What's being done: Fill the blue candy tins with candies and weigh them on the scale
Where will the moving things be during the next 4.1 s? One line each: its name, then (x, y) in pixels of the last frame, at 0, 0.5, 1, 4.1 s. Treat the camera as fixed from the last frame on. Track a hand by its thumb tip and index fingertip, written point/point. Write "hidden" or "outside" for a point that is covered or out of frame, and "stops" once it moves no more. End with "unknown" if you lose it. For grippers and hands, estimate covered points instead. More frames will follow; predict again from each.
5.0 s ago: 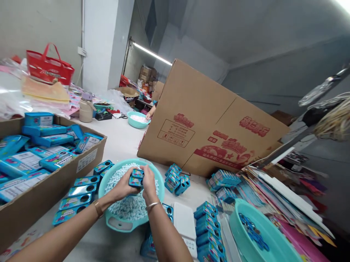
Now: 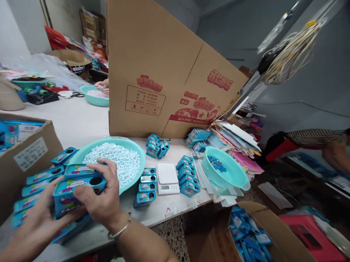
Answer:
blue candy tin: (83, 172) (34, 162) outside (104, 145)
blue candy tin: (78, 194) (29, 187) outside (105, 152)
right hand: (74, 190)/(87, 165) (87, 168)/(88, 156) (98, 175)/(96, 172) (109, 140)/(109, 141)

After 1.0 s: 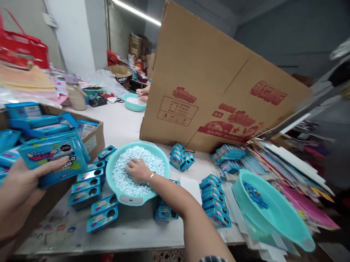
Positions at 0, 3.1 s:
blue candy tin: (57, 140) (138, 148)
blue candy tin: (54, 160) (138, 155)
left hand: (69, 156)/(58, 147) (144, 159)/(138, 150)
right hand: (129, 175)/(127, 172) (143, 144)/(142, 145)

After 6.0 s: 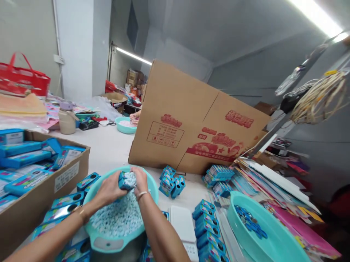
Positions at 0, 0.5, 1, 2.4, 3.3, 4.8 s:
blue candy tin: (127, 176) (129, 175) (128, 176) (114, 188) (118, 172) (111, 156)
blue candy tin: (126, 183) (128, 181) (127, 184) (107, 199) (116, 182) (112, 162)
right hand: (133, 167)/(132, 167) (133, 166)/(132, 168) (135, 167)/(131, 168) (121, 207)/(120, 204) (117, 193)/(123, 159) (126, 167)/(123, 169)

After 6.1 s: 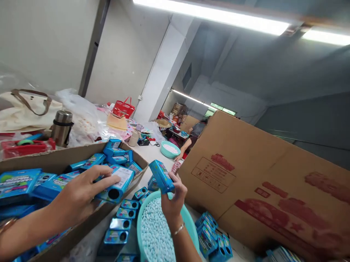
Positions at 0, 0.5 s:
blue candy tin: (116, 183) (159, 251)
blue candy tin: (162, 177) (208, 261)
left hand: (99, 191)/(119, 180) (167, 255)/(155, 222)
right hand: (165, 187)/(170, 181) outside

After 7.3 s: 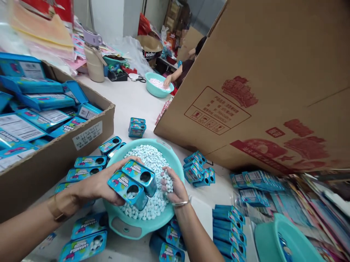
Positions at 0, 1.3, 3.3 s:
blue candy tin: hidden (142, 180) (118, 127)
blue candy tin: hidden (149, 168) (121, 119)
right hand: (167, 168)/(164, 169) (147, 194)/(150, 158) (102, 100)/(101, 89)

